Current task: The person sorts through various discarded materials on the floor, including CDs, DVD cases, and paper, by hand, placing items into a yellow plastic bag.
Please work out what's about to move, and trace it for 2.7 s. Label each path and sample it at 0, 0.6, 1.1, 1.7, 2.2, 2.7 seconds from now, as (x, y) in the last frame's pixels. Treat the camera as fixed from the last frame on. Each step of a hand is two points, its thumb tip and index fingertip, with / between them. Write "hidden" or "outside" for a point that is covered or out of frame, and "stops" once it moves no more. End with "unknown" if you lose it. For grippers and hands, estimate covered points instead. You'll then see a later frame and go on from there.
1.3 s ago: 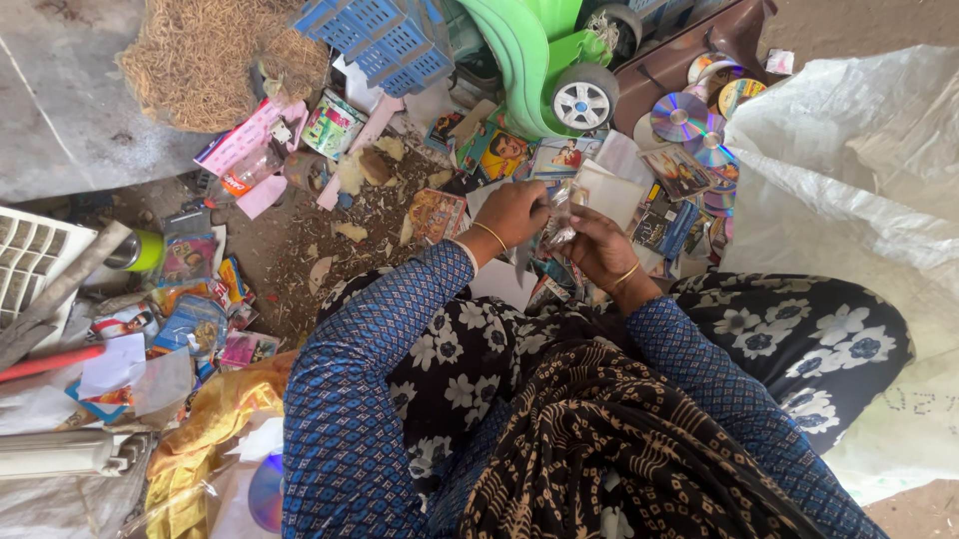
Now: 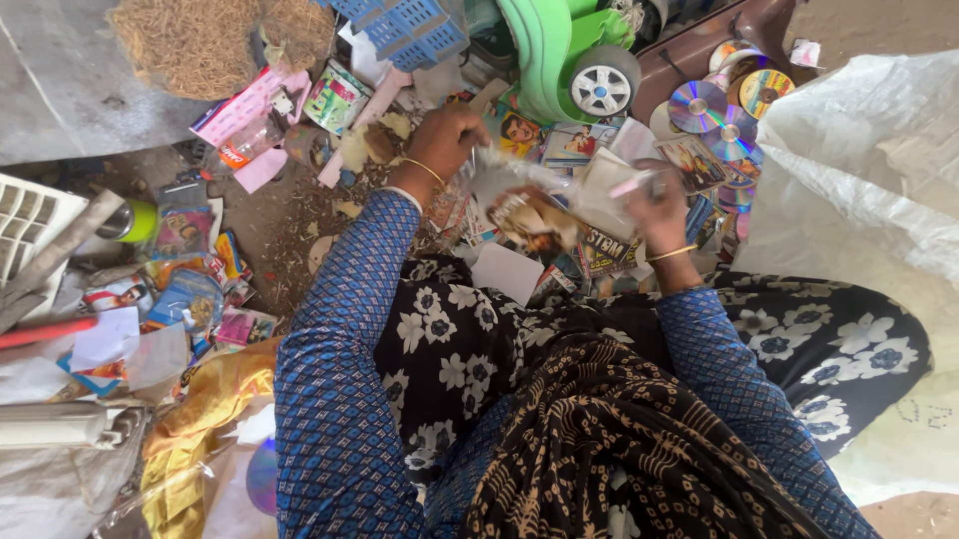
clear plastic sleeve: (521, 168) (501, 215) (160, 382) (264, 380) (229, 414) (314, 433)
brown printed paper disc cover: (532, 220) (529, 254) (526, 287) (526, 287) (526, 287) hidden
left hand: (476, 137)/(480, 138) (496, 223)/(490, 207) (285, 472)/(283, 479) (358, 407)/(364, 389) (342, 439)/(311, 444) (316, 472)/(297, 464)
right hand: (622, 191)/(631, 178) (541, 239)/(507, 235) (539, 175)/(526, 180) (540, 215)/(526, 217) (476, 201)/(471, 196) (310, 427)/(277, 419)

